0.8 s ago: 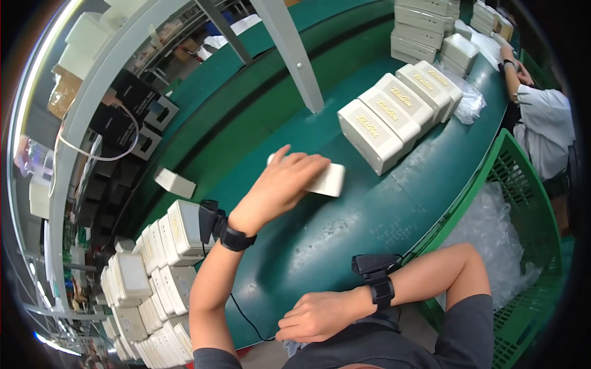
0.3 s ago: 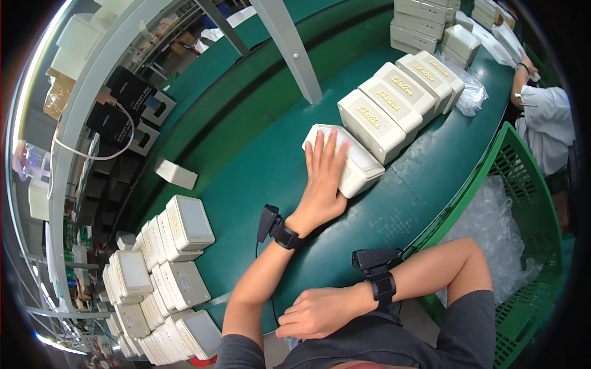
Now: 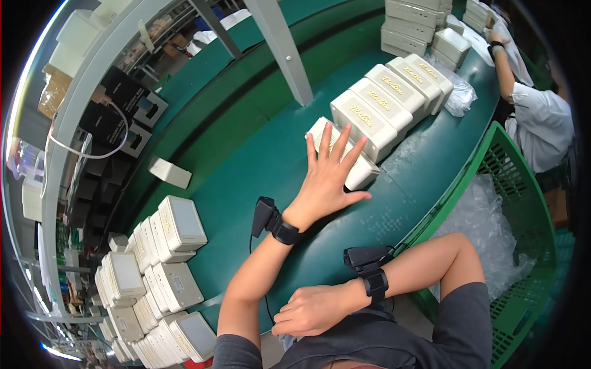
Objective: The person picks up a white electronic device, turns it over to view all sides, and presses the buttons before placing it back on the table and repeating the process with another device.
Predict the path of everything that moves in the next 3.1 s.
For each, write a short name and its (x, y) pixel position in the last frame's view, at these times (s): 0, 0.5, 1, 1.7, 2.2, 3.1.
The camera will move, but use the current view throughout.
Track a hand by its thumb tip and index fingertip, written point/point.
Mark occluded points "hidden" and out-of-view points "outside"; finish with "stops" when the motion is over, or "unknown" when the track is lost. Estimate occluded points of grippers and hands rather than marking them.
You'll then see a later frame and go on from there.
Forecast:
white device with gold logo: (344, 155) (330, 136) (329, 127) (330, 123) (330, 120) (315, 119)
white device with gold logo: (364, 124) (364, 124) (364, 124) (355, 112) (349, 105) (343, 106)
left hand: (358, 190)/(362, 140) (350, 165)/(362, 121) (379, 145)/(368, 103) unknown
right hand: (289, 333)/(278, 330) (284, 328)/(277, 327) (283, 326)/(280, 324) (290, 331)/(283, 330) (300, 333)/(289, 335) (285, 336)/(280, 338)

